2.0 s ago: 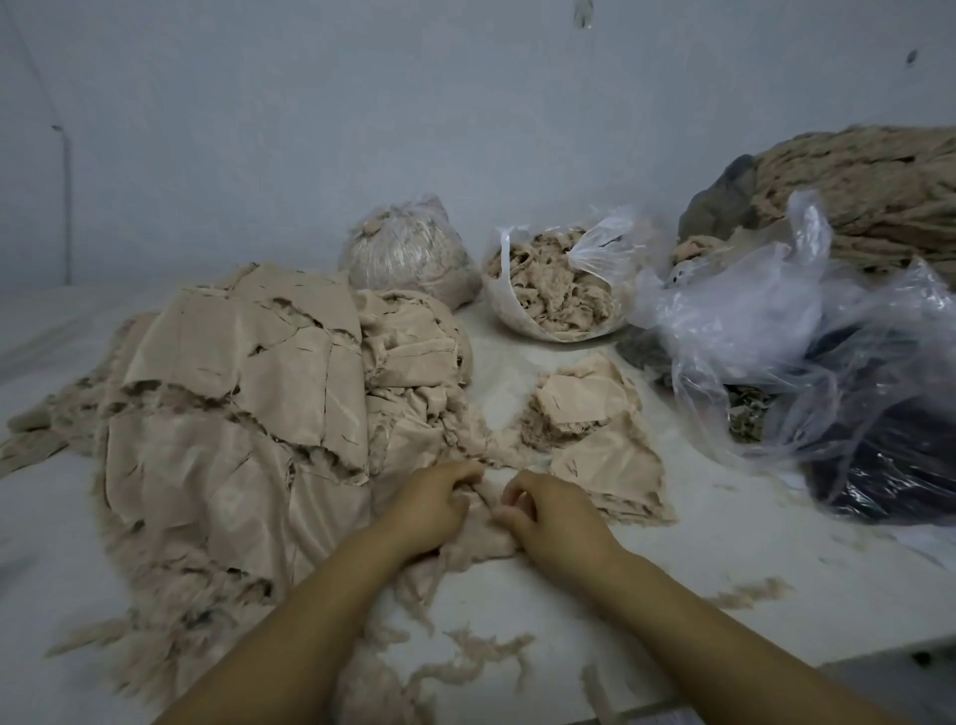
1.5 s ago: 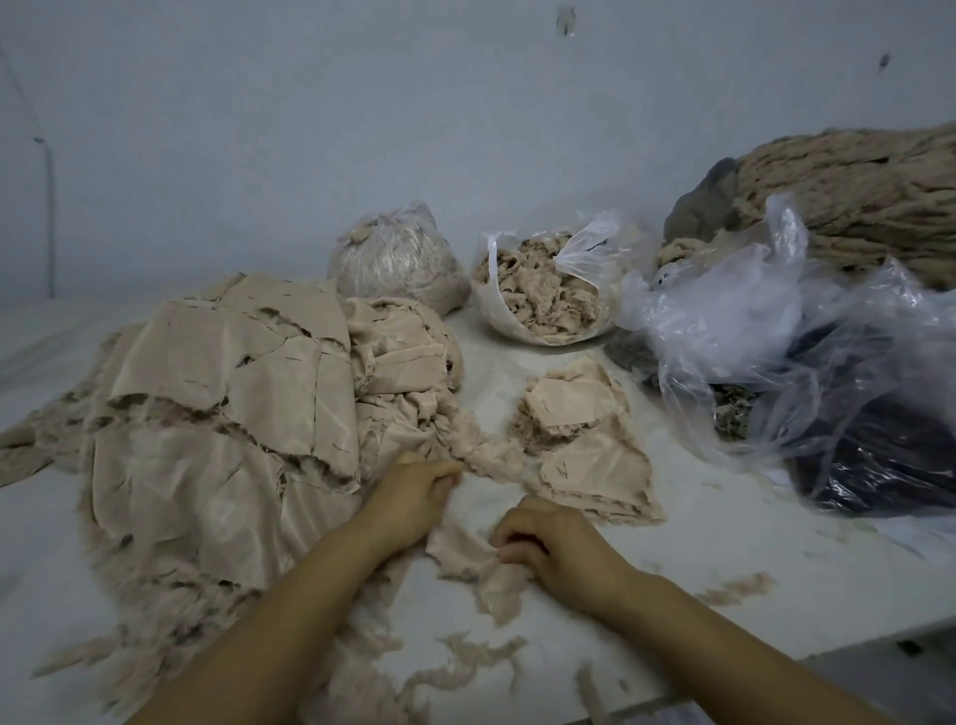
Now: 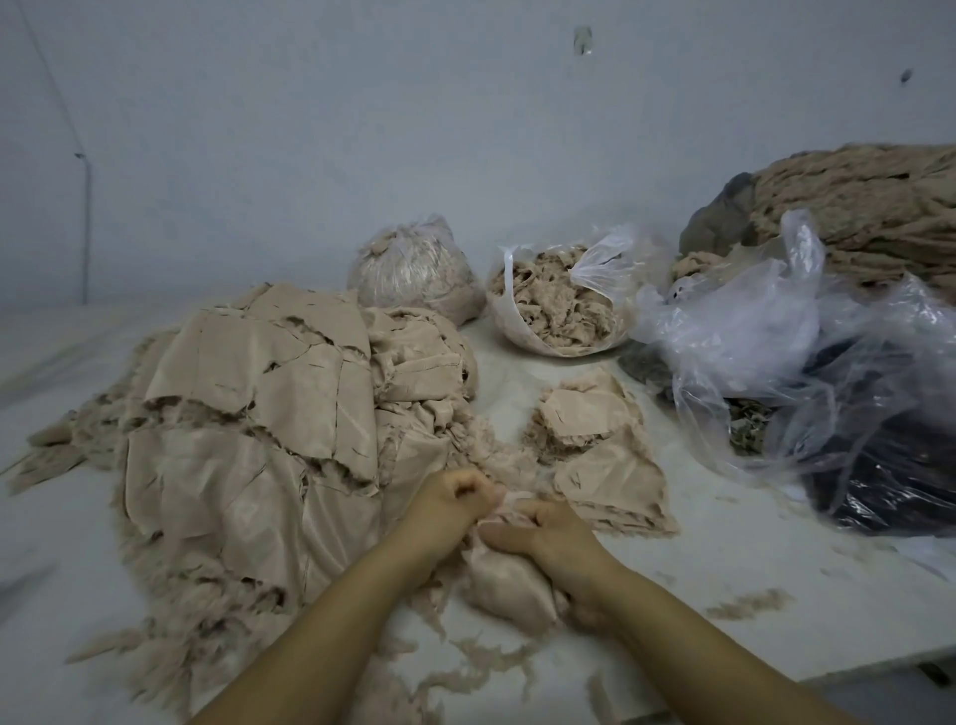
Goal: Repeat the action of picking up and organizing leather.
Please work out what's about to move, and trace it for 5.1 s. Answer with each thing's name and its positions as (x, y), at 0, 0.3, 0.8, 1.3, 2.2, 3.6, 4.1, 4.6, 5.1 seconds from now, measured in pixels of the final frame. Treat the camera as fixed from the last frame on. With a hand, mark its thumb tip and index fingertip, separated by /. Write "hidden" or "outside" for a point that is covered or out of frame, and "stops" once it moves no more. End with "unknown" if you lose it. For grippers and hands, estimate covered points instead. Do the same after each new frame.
beige leather piece: (508, 576) (520, 539) (529, 557) (495, 511) (517, 505) (599, 473) (616, 474) stops
beige leather piece: hidden hidden hidden hidden hidden hidden (482, 522) (499, 511) (526, 538)
left hand: (506, 485)/(497, 501) (499, 470)/(492, 499) (514, 487)/(498, 503) (476, 458)/(482, 468) (485, 456)/(496, 477) (480, 519)/(448, 501) (458, 467)/(473, 470) (469, 496)/(478, 508) (520, 507)/(520, 520)
right hand: (478, 525)/(481, 531) (497, 497)/(498, 506) (494, 532)/(493, 527) (506, 501)/(511, 508) (549, 456)/(548, 482) (592, 493)/(586, 496) (487, 511)/(499, 525) (501, 491)/(496, 500) (529, 501)/(527, 502)

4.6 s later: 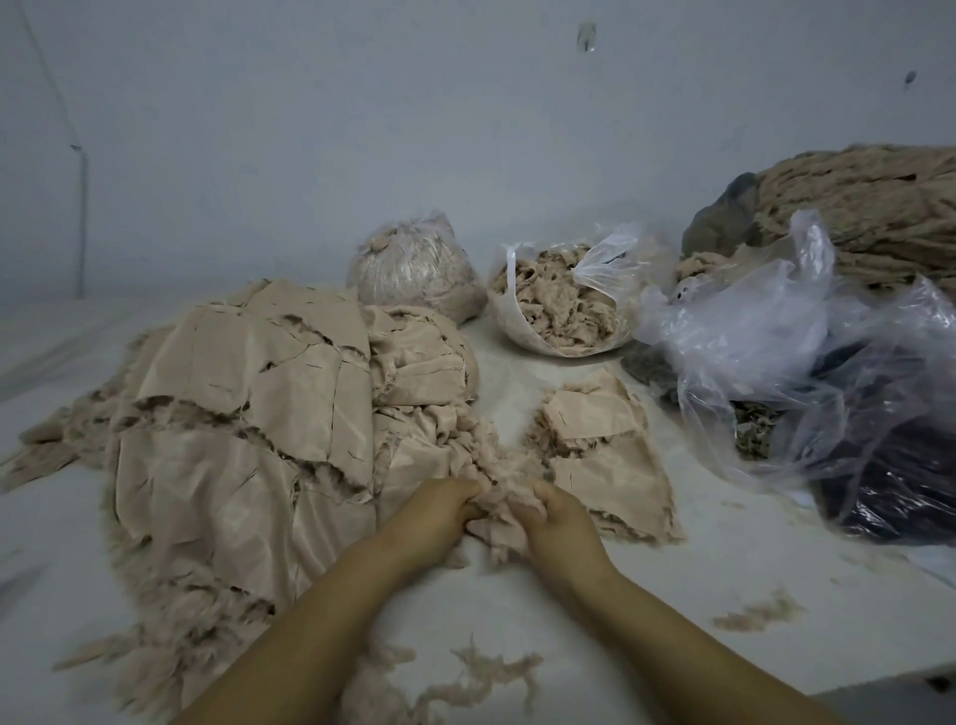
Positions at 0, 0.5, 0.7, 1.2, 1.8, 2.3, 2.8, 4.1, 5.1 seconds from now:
beige leather piece: (500, 516) (530, 545) (539, 543) (531, 513) (514, 543) (508, 570) (480, 522) (616, 483) (624, 480)
left hand: (470, 500)/(479, 512) (522, 512)/(523, 526) (528, 521)/(501, 536) (512, 468)/(529, 485) (529, 472)/(539, 501) (534, 491)/(536, 513) (449, 437)/(456, 468) (521, 459)/(523, 460) (459, 507)/(467, 480)
right hand: (503, 496)/(498, 504) (532, 506)/(530, 507) (538, 493)/(531, 496) (564, 471)/(559, 463) (525, 487)/(507, 495) (552, 466)/(548, 486) (499, 532)/(534, 571) (647, 433)/(658, 435) (505, 509)/(512, 527)

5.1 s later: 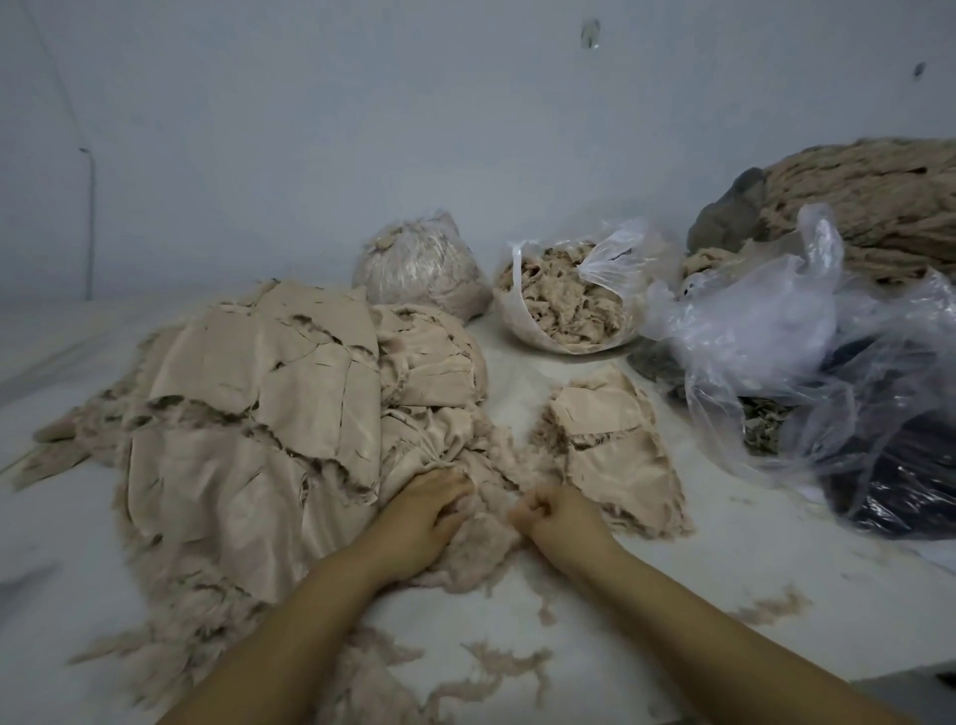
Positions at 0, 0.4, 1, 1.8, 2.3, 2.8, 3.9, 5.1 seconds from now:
beige leather piece: (485, 531) (490, 520) (522, 536) (554, 522) (547, 515) (539, 522) (543, 495) (593, 397)
small stack of beige leather pieces: (612, 444) (612, 444) (612, 444) (612, 444) (612, 444) (612, 444) (612, 444) (584, 381)
left hand: (467, 503)/(475, 476) (484, 493)/(477, 478) (467, 481)/(483, 483) (521, 447)/(526, 439) (524, 458)/(532, 497) (522, 460)/(525, 486) (530, 423)/(532, 451) (525, 418)/(538, 391)
right hand: (513, 505)/(521, 522) (509, 460)/(517, 469) (540, 500)/(554, 518) (565, 491)/(550, 502) (566, 481)/(544, 481) (573, 454)/(565, 489) (542, 458)/(524, 480) (569, 413)/(577, 384)

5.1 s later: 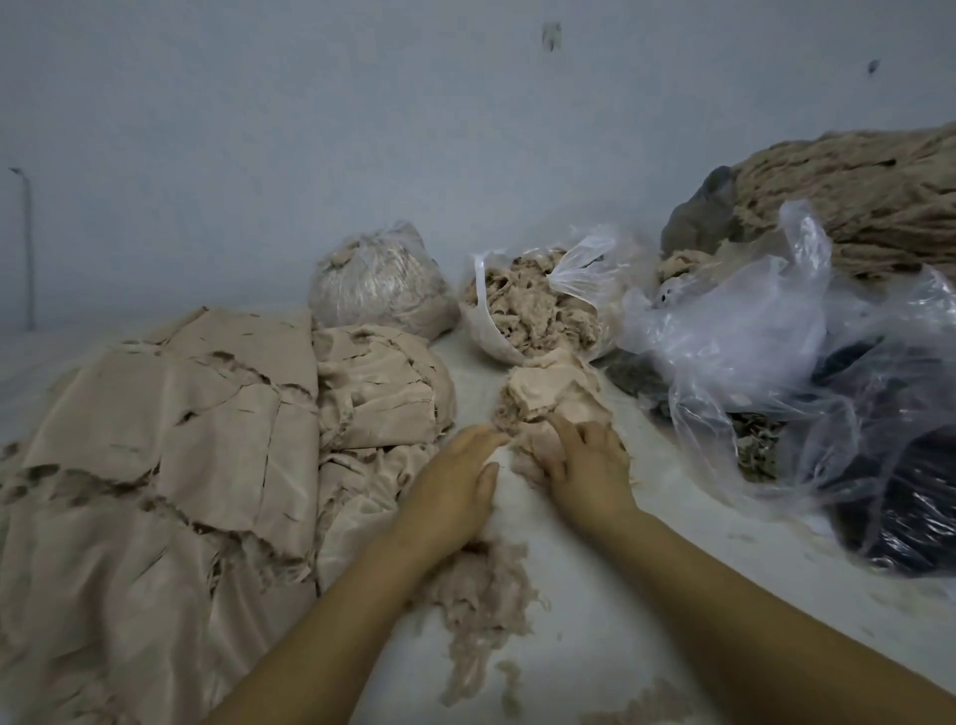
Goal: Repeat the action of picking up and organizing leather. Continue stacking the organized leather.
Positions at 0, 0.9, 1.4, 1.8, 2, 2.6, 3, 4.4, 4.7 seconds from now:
beige leather piece: hidden (465, 526) (489, 530) (506, 512) (495, 519) (469, 514) (475, 525) (484, 508) (486, 547)
left hand: (491, 457)/(505, 423) (426, 511)/(450, 508) (478, 508)/(467, 537) (463, 497)/(443, 536) (483, 498)/(481, 478) (454, 483)/(467, 470) (448, 471)/(469, 473) (462, 481)/(476, 480) (467, 487)/(457, 473)
right hand: (543, 444)/(551, 409) (449, 542)/(456, 508) (498, 467)/(493, 480) (519, 468)/(519, 470) (485, 487)/(482, 478) (484, 479)/(498, 498) (500, 467)/(507, 499) (483, 476)/(479, 470) (494, 468)/(491, 494)

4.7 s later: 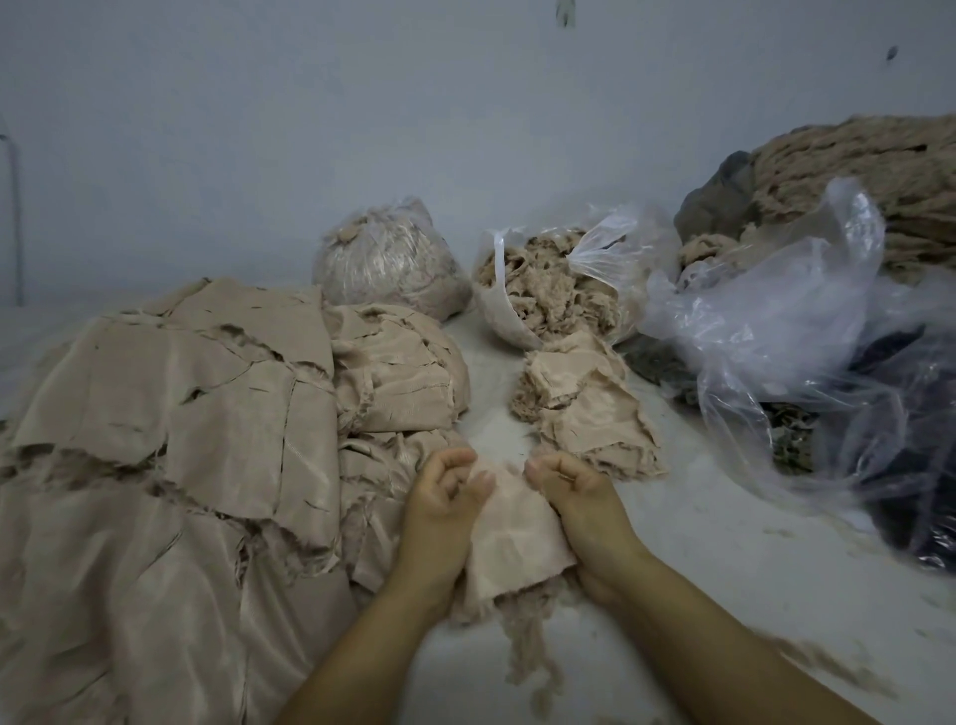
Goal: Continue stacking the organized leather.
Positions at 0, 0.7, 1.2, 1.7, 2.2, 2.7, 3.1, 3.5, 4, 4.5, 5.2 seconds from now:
beige leather piece: (515, 538) (512, 532) (580, 428) (596, 424) stops
beige leather piece: hidden hidden (501, 552) (515, 526) (518, 509) (540, 504) (517, 499) (544, 525) (507, 535) (509, 544) (503, 576)
left hand: (492, 474)/(482, 459) (500, 467)/(509, 489) (441, 471)/(461, 480) (462, 488)/(469, 480) (461, 471)/(461, 506) (531, 523)/(517, 483) (487, 497)/(500, 496) (430, 452)/(441, 472) (463, 455)/(514, 480) (484, 475)/(507, 475) (521, 503)/(529, 508)
right hand: (521, 455)/(519, 481) (526, 452)/(520, 465) (605, 390)/(624, 382) (519, 475)/(527, 490) (549, 446)/(547, 467) (549, 447)/(538, 462) (479, 526)/(500, 447) (539, 468)/(548, 497) (522, 467)/(523, 503) (523, 465)/(535, 503) (509, 471)/(518, 502)

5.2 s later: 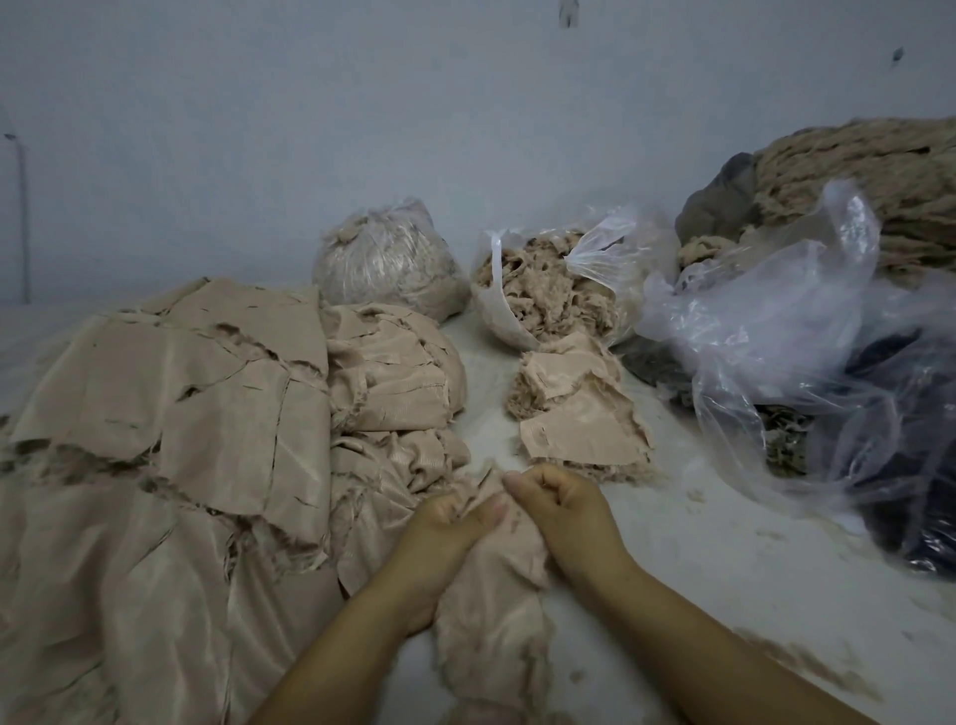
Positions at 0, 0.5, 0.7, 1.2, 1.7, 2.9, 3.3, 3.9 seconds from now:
beige leather piece: (493, 576) (482, 552) (509, 527) (467, 539) (455, 496) (590, 429) stops
beige leather piece: hidden hidden hidden (573, 563) (561, 629) (547, 579) (497, 560) (497, 535)
left hand: (511, 503)/(520, 508) (478, 472)/(496, 482) (482, 494)/(511, 493) (432, 456)/(452, 468) (426, 446)/(445, 441) (501, 503)/(502, 526) (474, 487)/(487, 500) (470, 479)/(486, 486)
right hand: (501, 471)/(509, 502) (483, 503)/(501, 516) (520, 464)/(528, 487) (524, 459)/(554, 499) (486, 500)/(502, 545) (515, 492)/(538, 516) (557, 441)/(550, 510) (525, 473)/(525, 478)

